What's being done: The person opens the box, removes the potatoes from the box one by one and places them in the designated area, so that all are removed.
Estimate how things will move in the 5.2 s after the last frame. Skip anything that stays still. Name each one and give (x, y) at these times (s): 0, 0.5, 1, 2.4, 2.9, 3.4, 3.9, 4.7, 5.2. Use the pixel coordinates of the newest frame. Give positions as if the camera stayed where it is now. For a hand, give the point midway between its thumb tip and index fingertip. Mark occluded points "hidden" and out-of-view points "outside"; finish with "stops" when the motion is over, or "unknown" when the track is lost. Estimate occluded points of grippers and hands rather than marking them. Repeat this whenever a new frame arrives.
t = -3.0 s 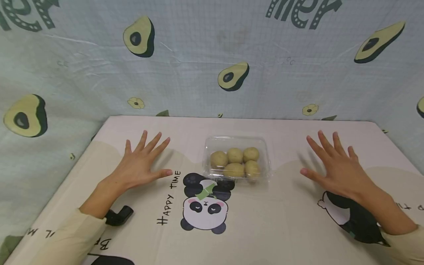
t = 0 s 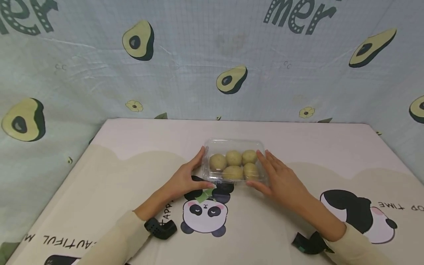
clear plastic clamshell box: (235, 160) (235, 160) (234, 158) (234, 157) (233, 155) (233, 154) (234, 153) (233, 145) (233, 147)
right hand: (250, 168) (252, 166) (255, 163) (255, 160) (255, 156) (255, 152) (259, 137) (262, 131) (258, 133)

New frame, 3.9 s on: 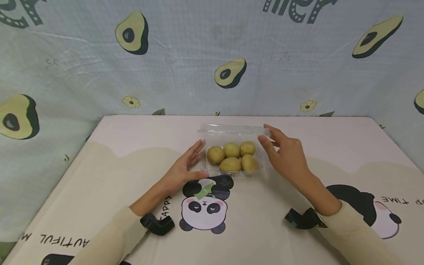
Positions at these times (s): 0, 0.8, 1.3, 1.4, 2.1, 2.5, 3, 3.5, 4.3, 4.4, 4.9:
right hand: (259, 132) (261, 126) (257, 128) (256, 129) (256, 130) (262, 126) (252, 125) (228, 138) (216, 147) (215, 147) (214, 152)

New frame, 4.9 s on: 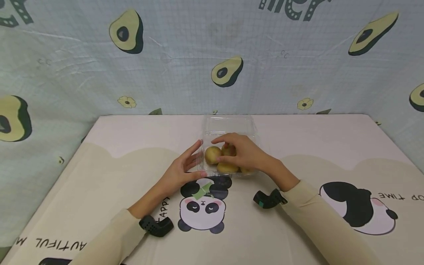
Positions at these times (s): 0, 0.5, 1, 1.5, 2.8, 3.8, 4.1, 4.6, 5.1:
round yellow potato: (213, 155) (213, 155) (214, 155) (214, 156) (217, 144) (250, 127) (260, 124) (272, 122) (275, 129)
right hand: (212, 152) (209, 155) (209, 155) (207, 156) (213, 145) (247, 127) (257, 124) (270, 121) (271, 127)

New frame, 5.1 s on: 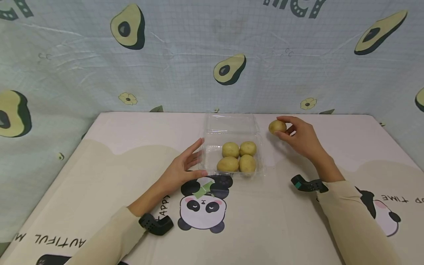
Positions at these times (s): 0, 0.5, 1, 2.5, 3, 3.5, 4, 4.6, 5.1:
right hand: (274, 126) (273, 130) (273, 129) (277, 124) (273, 117) (258, 122) (242, 139) (231, 155) (226, 161)

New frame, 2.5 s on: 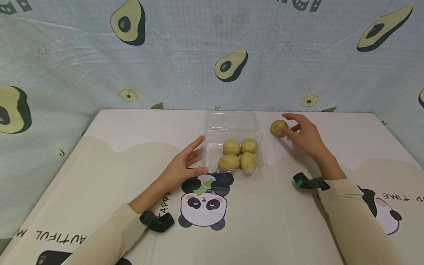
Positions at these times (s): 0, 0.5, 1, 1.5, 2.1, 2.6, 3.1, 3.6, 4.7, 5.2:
oval yellow potato: (229, 162) (229, 162) (229, 162) (229, 162) (229, 162) (229, 162) (228, 162) (228, 161) (223, 160) (218, 158)
right hand: (279, 121) (275, 114) (259, 119) (243, 136) (232, 152) (227, 158) (226, 159) (226, 160) (219, 159) (213, 157)

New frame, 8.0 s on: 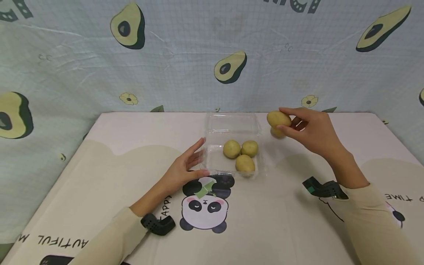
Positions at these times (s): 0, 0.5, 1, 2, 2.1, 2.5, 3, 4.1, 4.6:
oval yellow potato: (279, 119) (299, 116) (306, 118) (299, 130) stops
right hand: (277, 121) (297, 116) (303, 117) (297, 127) (296, 128) (294, 127) (293, 127) (299, 118) (287, 117)

